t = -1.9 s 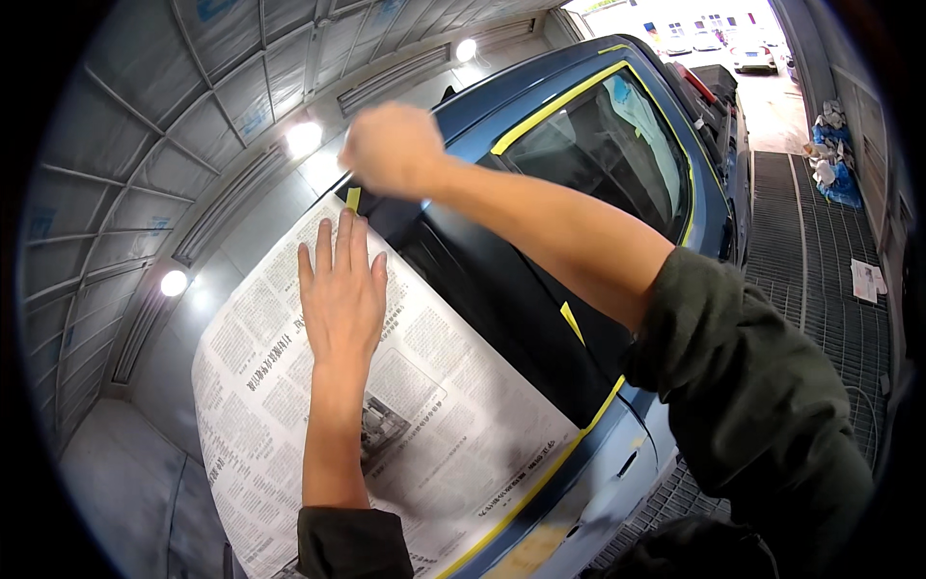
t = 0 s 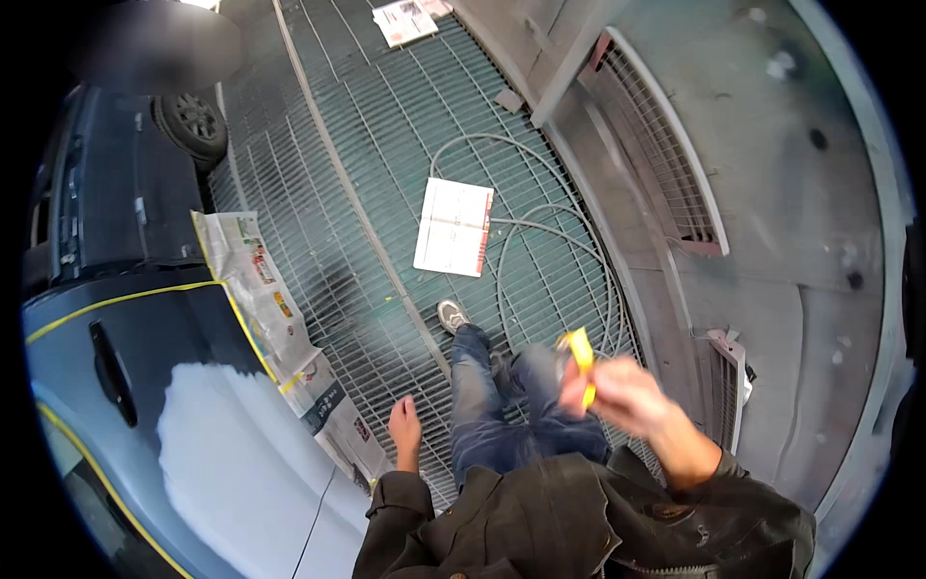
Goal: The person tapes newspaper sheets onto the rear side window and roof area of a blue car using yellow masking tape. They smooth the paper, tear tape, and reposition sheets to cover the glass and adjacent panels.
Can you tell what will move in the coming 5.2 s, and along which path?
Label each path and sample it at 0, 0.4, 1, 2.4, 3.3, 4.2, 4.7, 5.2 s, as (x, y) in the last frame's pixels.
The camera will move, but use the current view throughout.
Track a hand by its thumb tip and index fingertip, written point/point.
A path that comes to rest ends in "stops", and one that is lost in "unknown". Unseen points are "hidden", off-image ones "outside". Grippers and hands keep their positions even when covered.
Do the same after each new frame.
yellow masking tape roll: (576, 362) (509, 230) (491, 224) hidden hidden hidden outside hidden
large newspaper sheet: (453, 226) (453, 226) (475, 191) (550, 112) (518, 46) (484, 14) outside outside
left hand: (418, 386)/(418, 384) (483, 391)/(481, 394) (534, 430)/(537, 427) (510, 70)/(525, 85) (509, 75)/(433, 80) (320, 74)/(333, 74) unknown
right hand: (624, 352)/(589, 364) (534, 237)/(508, 245) (484, 244)/(482, 235) (549, 68)/(553, 110) (563, 23)/(573, 40) (680, 2)/(674, 10) outside unknown

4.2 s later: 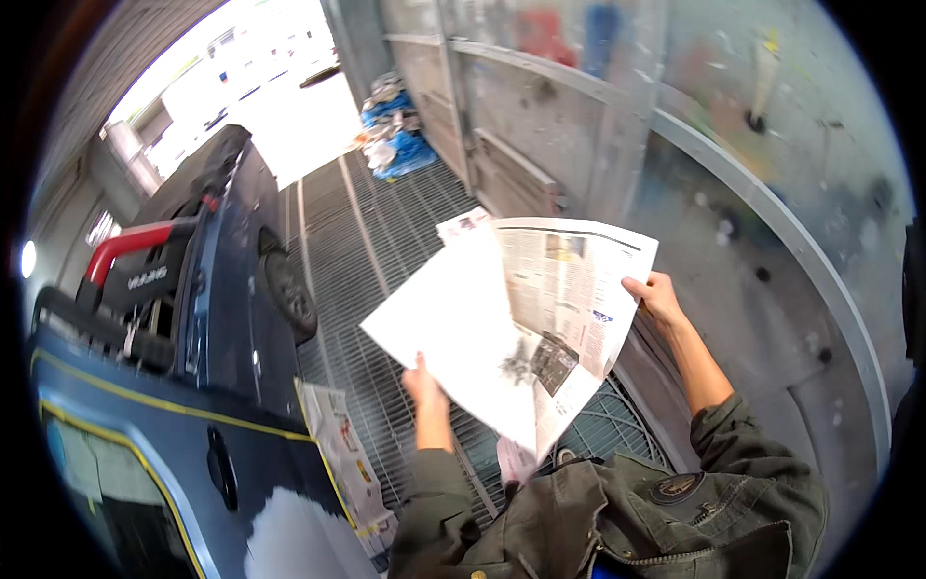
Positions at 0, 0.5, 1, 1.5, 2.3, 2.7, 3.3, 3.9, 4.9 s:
yellow masking tape roll: hidden (664, 252) (582, 202) (644, 226) (841, 223) hidden hidden hidden hidden
large newspaper sheet: (514, 326) (530, 321) (503, 323) (552, 325) (677, 276) (848, 234) (876, 278) (877, 271) (868, 244)
left hand: (420, 351)/(425, 349) (454, 256)/(468, 230) (464, 258)/(470, 241) (423, 360)/(419, 355) (594, 307)/(590, 284) (825, 211)/(846, 197) (870, 252)/(884, 231) (876, 152)/(871, 150) (790, 62)/(782, 36)
right hand: (624, 282)/(623, 285) (624, 281)/(640, 243) (565, 246)/(561, 237) (626, 255)/(628, 247) (797, 235)/(793, 221) unknown

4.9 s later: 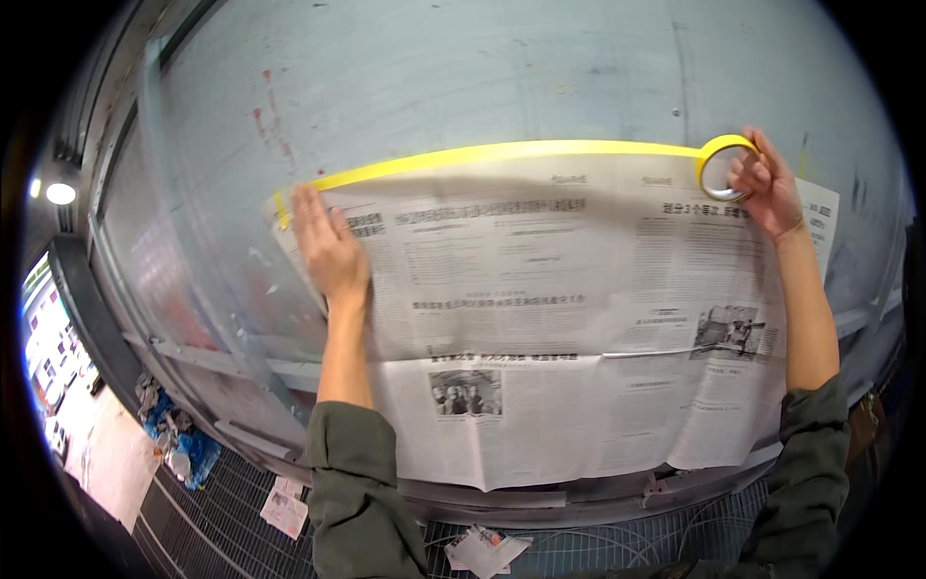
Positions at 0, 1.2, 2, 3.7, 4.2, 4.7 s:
yellow masking tape roll: (728, 166) (853, 192) hidden hidden hidden hidden
large newspaper sheet: (557, 326) (670, 305) (682, 294) (481, 540) hidden hidden
left hand: (335, 209)/(310, 186) (773, 256)/(790, 202) (796, 238)/(805, 193) outside unknown
right hand: (757, 134)/(745, 138) (840, 197)/(839, 184) (808, 179)/(819, 187) unknown

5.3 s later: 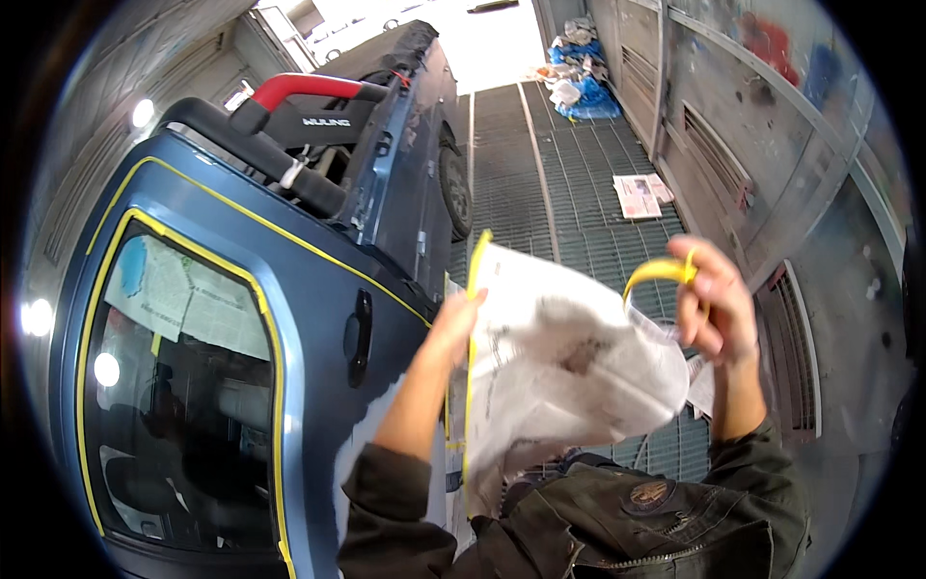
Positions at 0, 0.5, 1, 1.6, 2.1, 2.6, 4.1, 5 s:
yellow masking tape roll: (661, 294) (455, 411) (488, 305) (51, 264) (138, 293) hidden (263, 260) (106, 115)
large newspaper sheet: (557, 362) (544, 234) (357, 102) hidden (76, 457) (120, 464) (147, 448) hidden
left hand: (487, 287)/(501, 293) (422, 126)/(444, 128) (174, 101)/(187, 90) unknown
right hand: (696, 279)/(664, 244) (490, 363)/(439, 377) (519, 267)/(505, 267) unknown

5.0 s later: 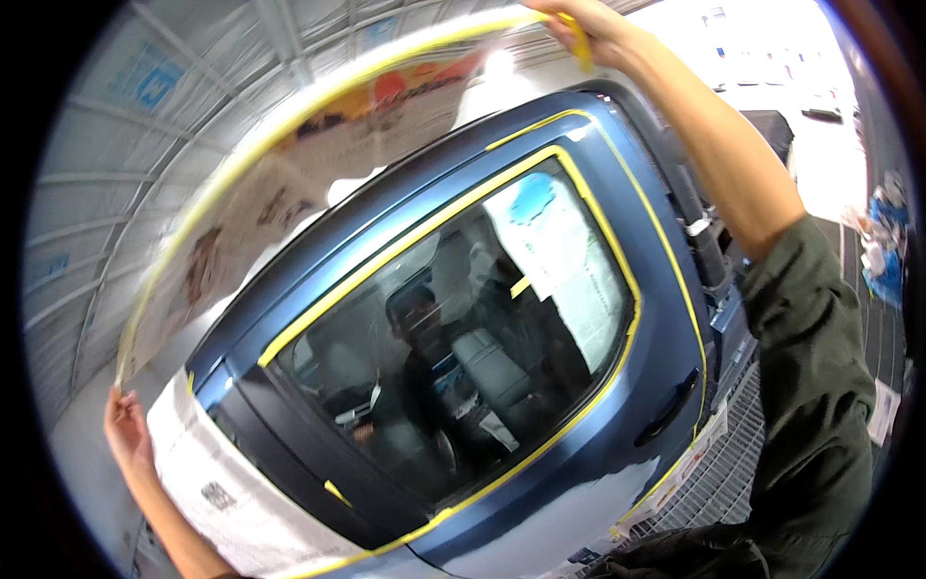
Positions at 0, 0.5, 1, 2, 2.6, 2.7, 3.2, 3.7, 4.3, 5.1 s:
yellow masking tape roll: (579, 43) (670, 200) (663, 266) (695, 279) (702, 188) (709, 229) (690, 279) (718, 289) (727, 280) (702, 312)
large newspaper sheet: (297, 174) (387, 296) (433, 314) (462, 302) (455, 257) (481, 280) (476, 319) (500, 430) (479, 457) (487, 346)
left hand: (118, 386)/(124, 386) (281, 467)/(284, 465) (341, 530)/(335, 528) (351, 522)/(354, 523) (245, 477)/(250, 472) (285, 495)/(291, 492) (335, 526)/(339, 528) (384, 539)/(385, 538) (397, 530)/(392, 539) (452, 452)/(449, 453)
right hand: (557, 5)/(557, 16) (635, 183)/(650, 192) (644, 285)/(651, 287) (673, 286)/(674, 289) (658, 163)/(665, 175) (672, 217)/(676, 222) (658, 276)/(664, 281) (697, 279)/(704, 283) (708, 272)/(709, 276) (676, 310)/(683, 313)

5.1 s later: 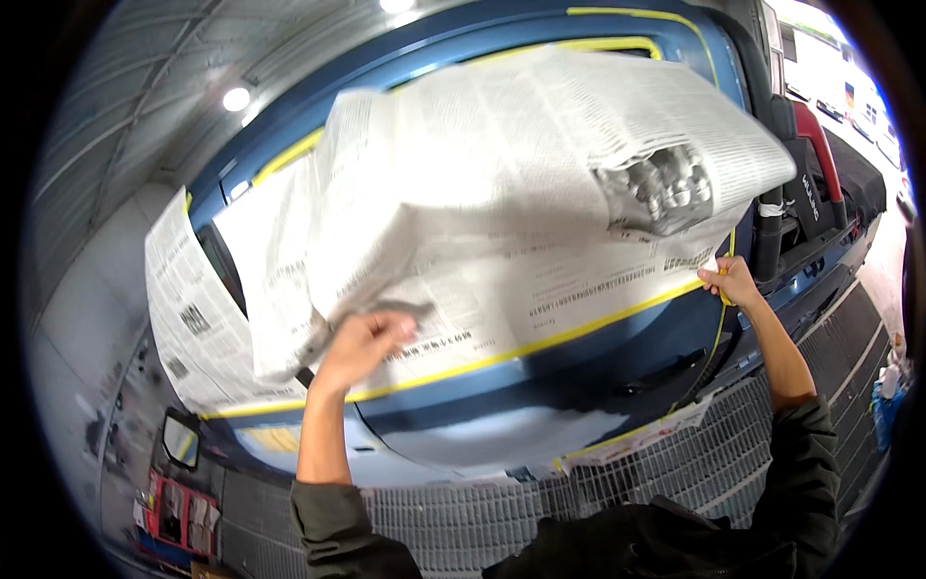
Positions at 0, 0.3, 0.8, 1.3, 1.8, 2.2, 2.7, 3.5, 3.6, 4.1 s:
yellow masking tape roll: (723, 289) (723, 291) (720, 291) (717, 281) (707, 290) (708, 291) (707, 279) (714, 287) stops
large newspaper sheet: (492, 224) (511, 218) (524, 218) (491, 205) (498, 203) (503, 145) (526, 137) (502, 230) (494, 242) (501, 257)
left hand: (408, 323)/(407, 324) (352, 141)/(315, 95) (381, 145)/(361, 172) (277, 99)/(281, 83) (206, 135)/(223, 94) (188, 157)/(201, 98) (320, 61)/(312, 49) (480, 398)/(476, 375) (463, 403)/(446, 380) (463, 393)/(433, 373)
right hand: (699, 272)/(704, 280) (698, 274)/(701, 279) (696, 273)/(698, 276) (695, 279)/(697, 283) (686, 291)/(687, 294) (689, 291)/(688, 293) (686, 274)/(691, 282) (692, 276)/(694, 280) stops

